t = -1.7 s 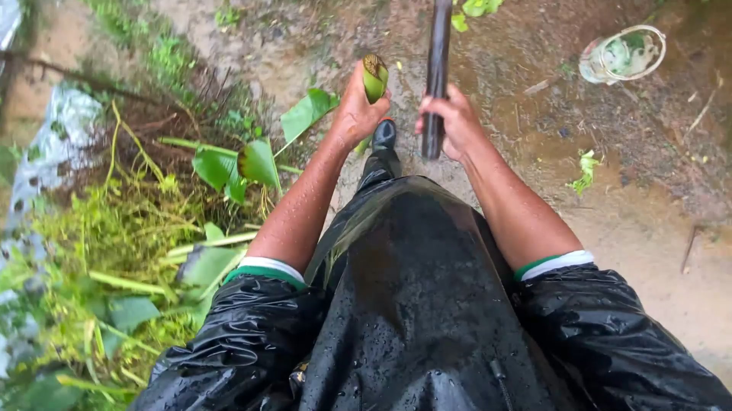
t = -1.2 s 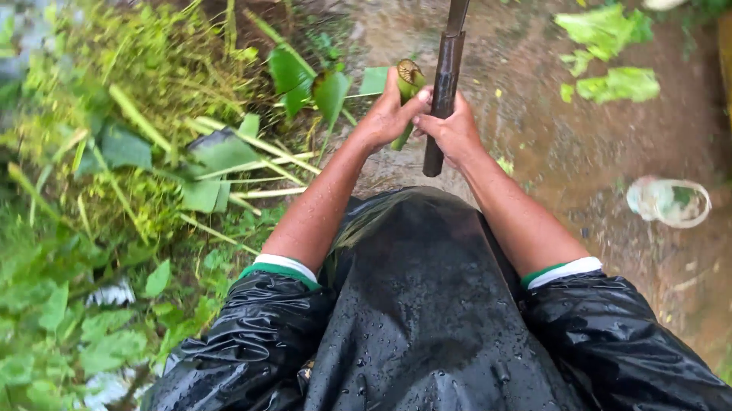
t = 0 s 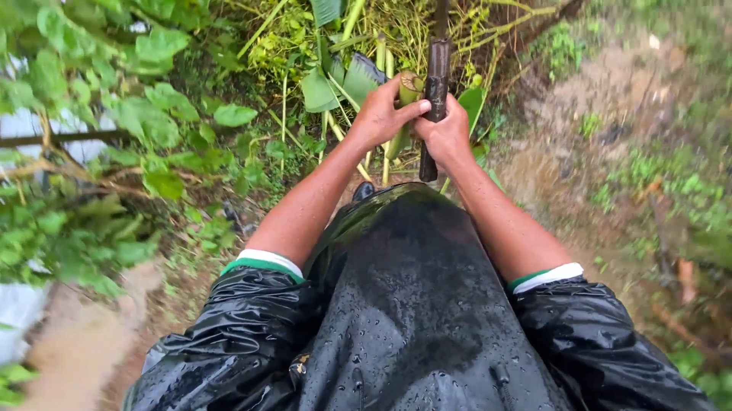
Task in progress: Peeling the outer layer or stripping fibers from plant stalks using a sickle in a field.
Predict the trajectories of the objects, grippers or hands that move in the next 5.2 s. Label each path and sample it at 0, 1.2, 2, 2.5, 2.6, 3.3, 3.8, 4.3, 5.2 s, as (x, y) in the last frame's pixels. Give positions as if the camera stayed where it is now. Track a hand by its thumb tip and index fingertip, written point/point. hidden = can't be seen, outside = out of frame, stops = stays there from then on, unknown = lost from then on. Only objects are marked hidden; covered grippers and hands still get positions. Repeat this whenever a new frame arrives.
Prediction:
sickle with dark wooden handle: (439, 63) outside outside outside outside outside outside outside outside
thick green plant stalk: (404, 108) (340, 7) outside outside outside outside outside outside outside
left hand: (426, 105)/(423, 88) (294, 41)/(295, 27) outside outside outside outside outside outside outside
right hand: (414, 117)/(423, 109) outside outside outside outside outside outside outside outside

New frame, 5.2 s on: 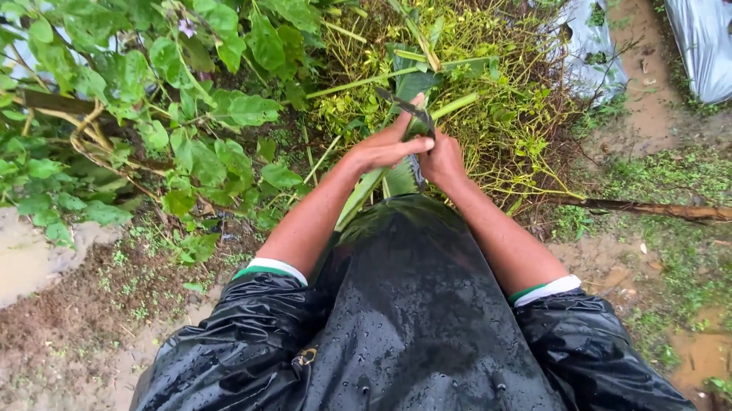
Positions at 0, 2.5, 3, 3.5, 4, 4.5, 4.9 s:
sickle with dark wooden handle: (427, 126) (411, 105) (417, 107) (410, 107) (428, 127) (440, 120) (460, 133)
thick green plant stalk: (377, 166) (399, 115) (402, 118) (396, 119) (382, 156) (388, 163) (385, 150)
left hand: (438, 139)/(416, 100) (423, 99)/(417, 113) (430, 100)/(426, 112) (421, 102)/(419, 114) (429, 94)/(422, 107) (457, 151)/(448, 109) (423, 125)/(421, 89)

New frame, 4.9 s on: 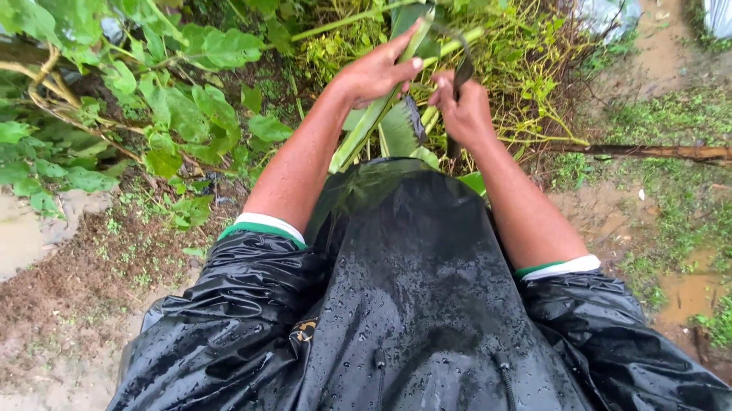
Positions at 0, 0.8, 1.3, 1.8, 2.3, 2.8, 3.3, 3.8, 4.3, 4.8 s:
sickle with dark wooden handle: (463, 74) (436, 106) (439, 102) (448, 99) (445, 97) (435, 95) (439, 90) (435, 79) (443, 87) (445, 90)
thick green plant stalk: (381, 97) (384, 120) (391, 120) (390, 118) (389, 121) (387, 118) (387, 119) (393, 105) stops
left hand: (422, 66)/(419, 22) (415, 84)/(417, 85) (424, 78)/(430, 85) (424, 78)/(433, 83) (426, 76)/(432, 81) (419, 78)/(420, 80) (422, 71)/(425, 75) (432, 77)/(424, 61) (431, 60)/(428, 56) (427, 72)/(429, 81)
right hand: (441, 79)/(431, 83) (420, 112)/(419, 113) (418, 112)/(424, 117) (429, 100)/(433, 115) (432, 88)/(440, 112) (422, 97)/(427, 119) (431, 86)/(434, 112) (416, 95)/(415, 114) (427, 83)/(427, 106) (433, 82)/(439, 105)

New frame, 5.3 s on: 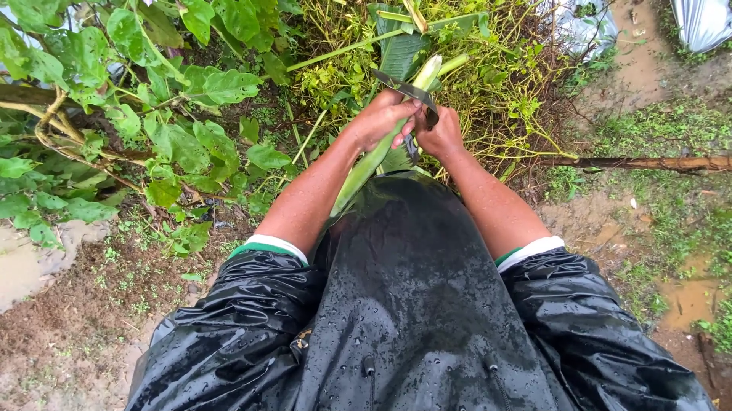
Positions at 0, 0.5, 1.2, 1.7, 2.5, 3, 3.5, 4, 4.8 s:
sickle with dark wooden handle: (432, 114) (426, 114) (426, 106) (437, 105) (439, 104) (437, 105) (431, 101) (462, 103) (449, 97)
thick green plant stalk: (385, 137) (385, 139) (377, 145) (376, 130) (382, 125) (385, 124) (385, 120) (392, 114) (393, 104)
left hand: (418, 104)/(426, 111) (417, 106)/(421, 107) (416, 105)/(415, 98) (416, 93)/(395, 65) (422, 84)/(415, 65) (422, 78)/(419, 71) (418, 75)/(419, 76) (421, 66)/(424, 51) (426, 65)/(417, 53)
right hand: (412, 107)/(419, 127) (415, 115)/(419, 133) (410, 122)/(408, 137) (421, 106)/(420, 123) (428, 98)/(430, 122) (421, 94)/(432, 122) (426, 103)/(423, 119) (443, 101)/(439, 117) (419, 100)/(422, 115)

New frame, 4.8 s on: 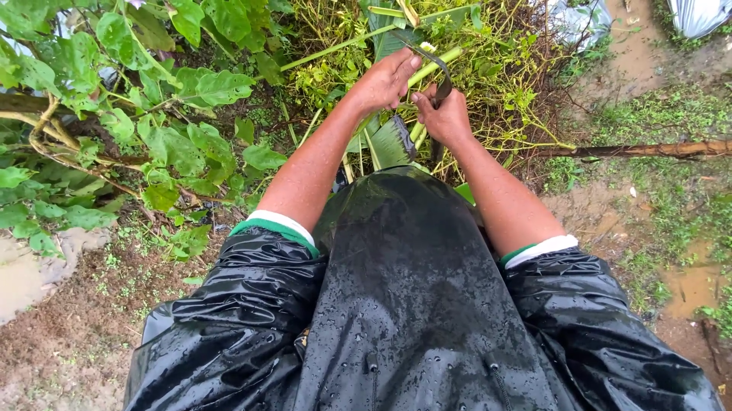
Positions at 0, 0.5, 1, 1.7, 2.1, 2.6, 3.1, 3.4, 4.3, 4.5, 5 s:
sickle with dark wooden handle: (443, 91) (438, 97) (445, 97) (437, 95) (435, 96) (437, 96) (436, 93) (436, 92) (439, 94) (438, 96) (486, 71)
thick green plant stalk: (387, 100) (386, 112) (397, 108) (399, 116) (392, 121) (394, 118) (393, 119) (393, 118) (388, 125) (382, 128) (375, 120)
left hand: (418, 60)/(408, 48) (420, 77)/(428, 80) (433, 69)/(424, 92) (424, 65)/(426, 80) (425, 77)/(425, 66) (424, 73)/(432, 75) (428, 65)/(431, 74) (429, 67)/(431, 72) (425, 69)/(429, 81) (418, 78)/(423, 88) (406, 76)/(413, 74)
right hand: (413, 95)/(416, 110) (423, 97)/(429, 117) (430, 98)/(434, 114) (425, 102)/(425, 118) (423, 105)/(420, 118) (428, 103)/(421, 114) (430, 99)/(422, 109) (431, 97)/(426, 110) (430, 93)/(431, 109) (432, 95)/(436, 108) (459, 76)/(456, 86)

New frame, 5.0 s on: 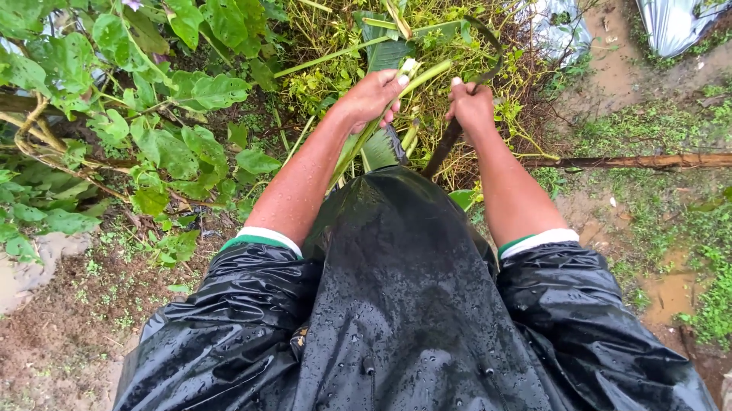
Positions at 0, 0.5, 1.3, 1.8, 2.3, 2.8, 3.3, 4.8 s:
sickle with dark wooden handle: (479, 81) (440, 95) (427, 94) (430, 100) (431, 106) stops
thick green plant stalk: (372, 126) (380, 121) (387, 119) (390, 125) (387, 136) (391, 131) stops
left hand: (403, 84)/(409, 82) (410, 74)/(417, 71) (425, 69)/(423, 78) (425, 76)/(419, 93) (423, 86)/(422, 98) (420, 78)/(431, 83) (424, 90)/(429, 88) (425, 82)/(431, 91)
right hand: (453, 85)/(450, 95) (416, 91)/(420, 111) (414, 100)/(407, 112) (416, 105)/(406, 116) (422, 107)/(419, 123) (419, 111)/(411, 120) (420, 113)/(414, 121) (422, 105)/(415, 122)

